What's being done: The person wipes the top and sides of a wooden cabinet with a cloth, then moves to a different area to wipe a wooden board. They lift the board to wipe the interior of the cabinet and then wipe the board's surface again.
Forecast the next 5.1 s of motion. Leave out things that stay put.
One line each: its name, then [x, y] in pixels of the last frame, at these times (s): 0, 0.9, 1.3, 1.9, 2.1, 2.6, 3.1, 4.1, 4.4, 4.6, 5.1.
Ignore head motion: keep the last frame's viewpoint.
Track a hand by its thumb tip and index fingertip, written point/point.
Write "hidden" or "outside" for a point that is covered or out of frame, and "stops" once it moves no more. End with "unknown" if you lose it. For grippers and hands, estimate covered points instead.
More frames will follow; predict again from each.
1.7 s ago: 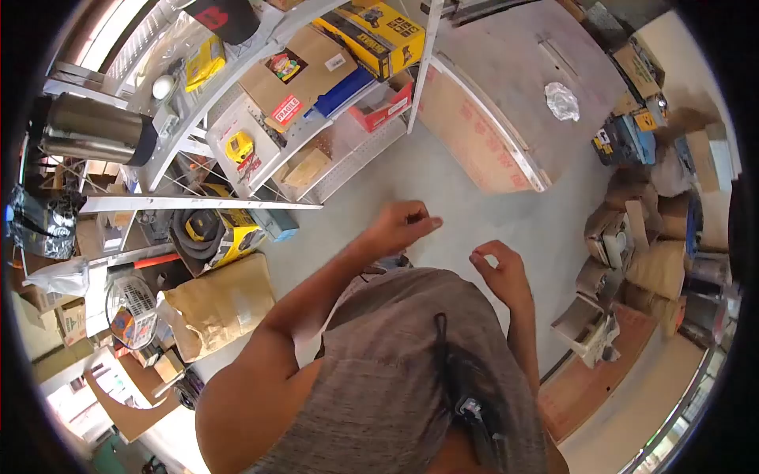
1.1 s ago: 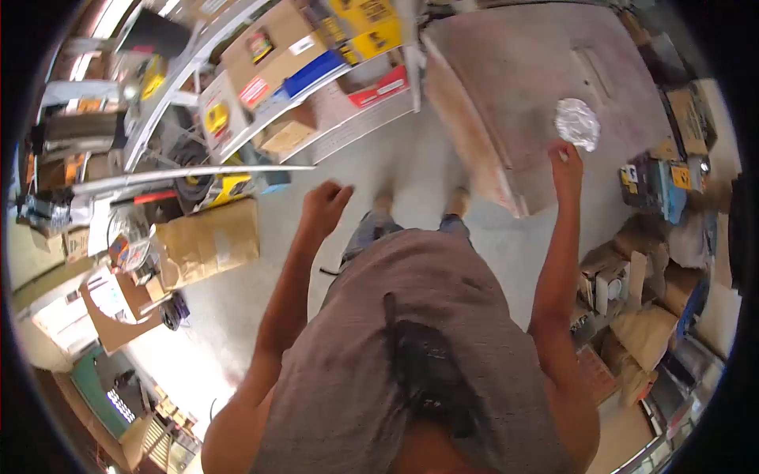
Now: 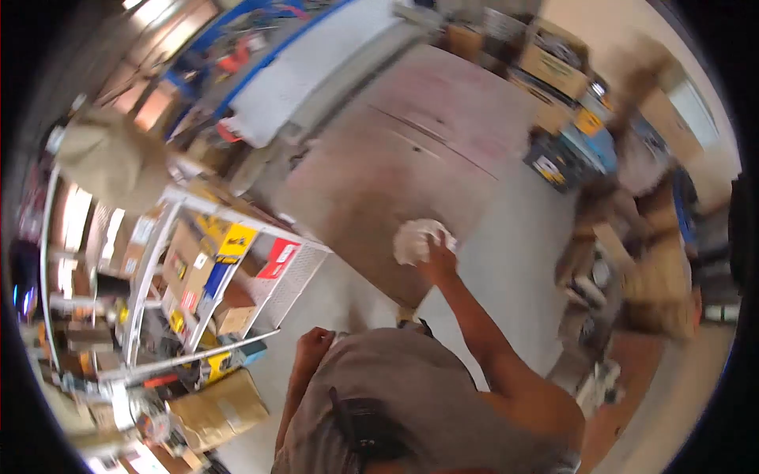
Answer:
white cloth: [420, 239] [458, 180] [489, 197] [468, 155] [534, 80] [461, 216] [508, 76] [458, 60] [462, 75] [478, 130] [372, 95]
left hand: [329, 331]/[325, 334] [350, 396]/[353, 400] [413, 406]/[416, 408] [462, 296]/[460, 304] [498, 263]/[496, 272] [486, 232]/[484, 242] [471, 258]/[470, 267] [493, 181]/[493, 189] [507, 191]/[508, 200] [512, 171]/[514, 180] [524, 187]/[527, 194]
right hand: [418, 261]/[430, 235] [463, 187]/[468, 177] [490, 207]/[495, 190] [486, 160]/[482, 160] [532, 79]/[533, 77] [470, 205]/[460, 206] [508, 77]/[513, 73] [468, 69]/[472, 71] [472, 72]/[466, 68] [489, 131]/[483, 135] [380, 91]/[372, 88]

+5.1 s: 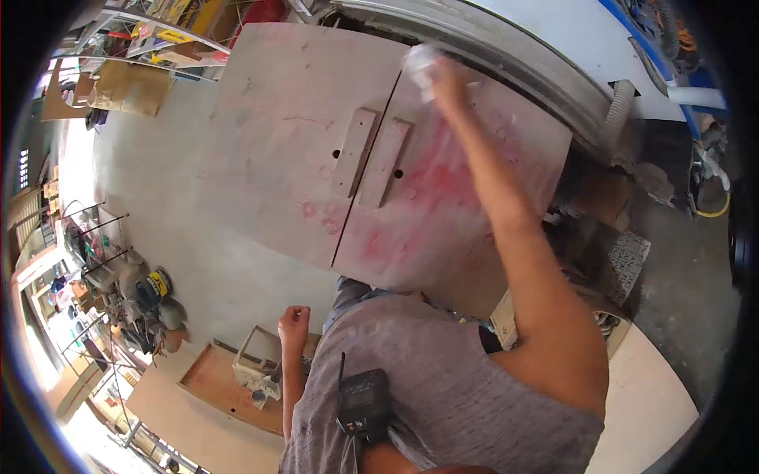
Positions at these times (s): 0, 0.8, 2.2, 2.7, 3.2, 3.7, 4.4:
white cloth: [420, 65] [461, 67] [428, 79] [367, 72] [419, 89] [251, 88] [212, 37]
left hand: [306, 309]/[303, 311] [300, 284]/[298, 286] [286, 261]/[285, 260] [243, 213]/[244, 212] [205, 228]/[208, 231] [197, 218]/[200, 220] [197, 238]/[201, 241]
right hand: [431, 75]/[434, 62] [448, 80]/[462, 71] [430, 84]/[440, 78] [354, 88]/[366, 78] [427, 76]/[443, 73] [259, 84]/[263, 73] [215, 38]/[218, 30]

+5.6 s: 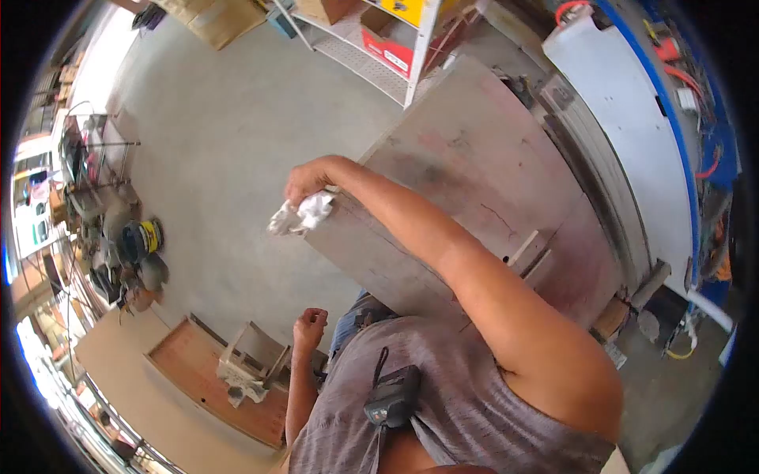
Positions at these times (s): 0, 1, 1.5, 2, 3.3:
white cloth: [304, 214] [470, 179] [503, 293] [456, 342] [475, 343]
left hand: [324, 313]/[322, 315] [322, 308]/[319, 306] [354, 323]/[350, 321] [366, 355]/[361, 353] [328, 355]/[322, 352]
right hand: [300, 208]/[304, 209] [474, 202]/[482, 195] [511, 304]/[517, 290] [460, 347]/[459, 337] [469, 358]/[477, 350]

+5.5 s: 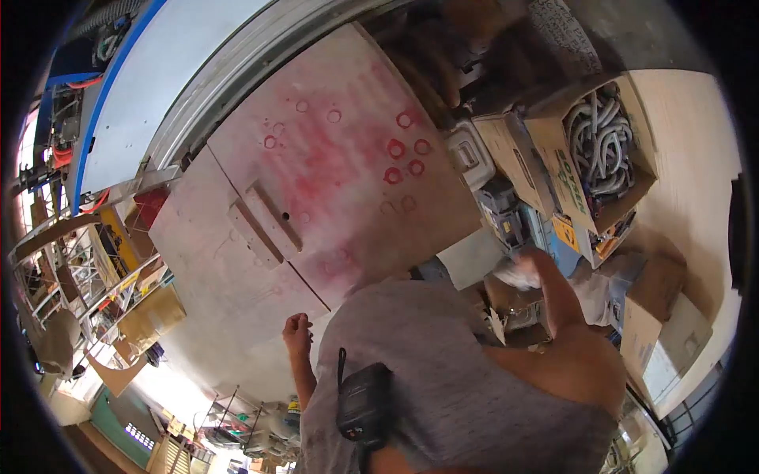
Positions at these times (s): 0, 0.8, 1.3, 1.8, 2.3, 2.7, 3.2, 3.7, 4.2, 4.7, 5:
white cloth: [517, 274] [331, 42] [271, 90] [308, 258] [307, 205] [328, 362] [294, 296] [223, 348] [247, 350] [252, 319] [258, 295]
left hand: [302, 316]/[304, 317] [341, 356]/[342, 358] [323, 351]/[328, 351] [360, 362]/[364, 361] [418, 389]/[422, 387] [419, 391]/[423, 389] [432, 385]/[436, 383] [386, 392]/[389, 389] [393, 386]/[396, 382] [406, 394]/[408, 392] [388, 395]/[392, 394]
right hand: [514, 260]/[513, 255] [319, 61]/[328, 42] [277, 90]/[279, 84] [317, 268]/[305, 259] [314, 216]/[308, 197] [337, 359]/[326, 355] [306, 304]/[295, 293] [233, 350]/[226, 347] [262, 352]/[262, 348] [373, 309]/[367, 300] [258, 298]/[249, 287]

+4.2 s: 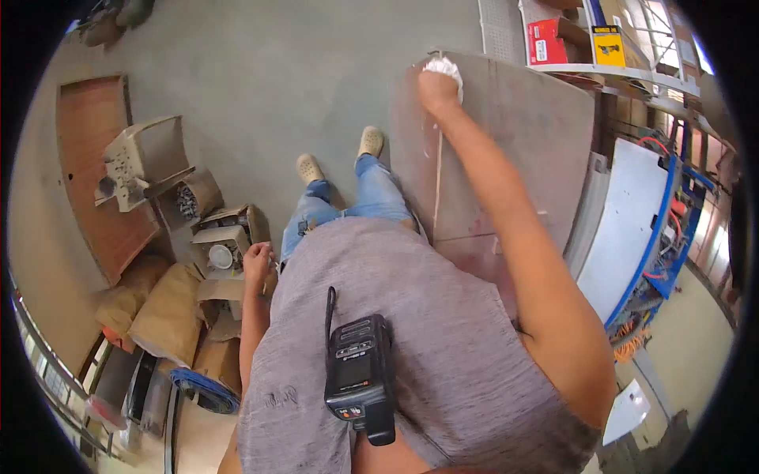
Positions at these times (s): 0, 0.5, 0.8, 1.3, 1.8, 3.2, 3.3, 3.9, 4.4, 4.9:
white cloth: [445, 69] [484, 148] [500, 192] [452, 39] [583, 83] [424, 13] [461, 15] [453, 14] [465, 40] [457, 89]
left hand: [268, 244]/[270, 245] [222, 234]/[225, 237] [225, 209]/[227, 215] [244, 161]/[244, 166] [276, 129]/[272, 137] [280, 116]/[280, 124] [269, 127]/[271, 134] [262, 139]/[264, 147] [237, 171]/[240, 176] [214, 196]/[216, 200]
right hand: [426, 87]/[427, 88] [429, 294]/[432, 285] [502, 197]/[513, 197] [468, 46]/[466, 40] [593, 85]/[593, 85] [434, 21]/[435, 17] [468, 17]/[470, 13] [457, 11]/[461, 10] [468, 34]/[474, 35] [460, 95]/[470, 94]

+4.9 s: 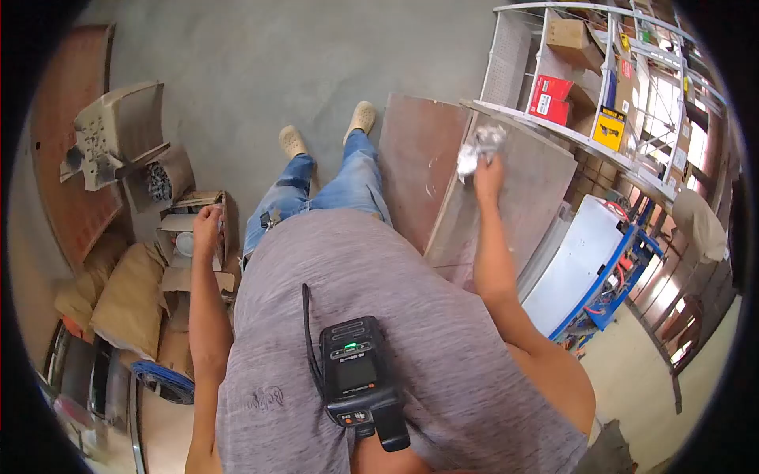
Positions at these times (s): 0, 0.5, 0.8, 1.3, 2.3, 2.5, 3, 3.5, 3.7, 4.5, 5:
white cloth: [479, 148] [510, 152] [488, 101] [523, 156] [564, 171] [567, 182] [533, 241] [527, 231] [529, 215] [569, 251] [534, 230]
left hand: [218, 205]/[219, 209] [236, 202]/[236, 206] [251, 182]/[252, 187] [295, 152]/[293, 158] [357, 123]/[350, 131] [393, 122]/[386, 130] [405, 104]/[392, 105] [349, 122]/[340, 123] [313, 145]/[303, 147] [348, 184]/[338, 186] [293, 191]/[289, 194]
right hand: [482, 157]/[488, 155] [506, 154]/[518, 158] [490, 119]/[495, 107] [521, 161]/[530, 161] [563, 172]/[567, 180] [566, 182]/[569, 189] [527, 243]/[530, 249] [505, 235]/[514, 237] [509, 238]/[513, 239] [554, 245]/[553, 245] [522, 230]/[531, 234]

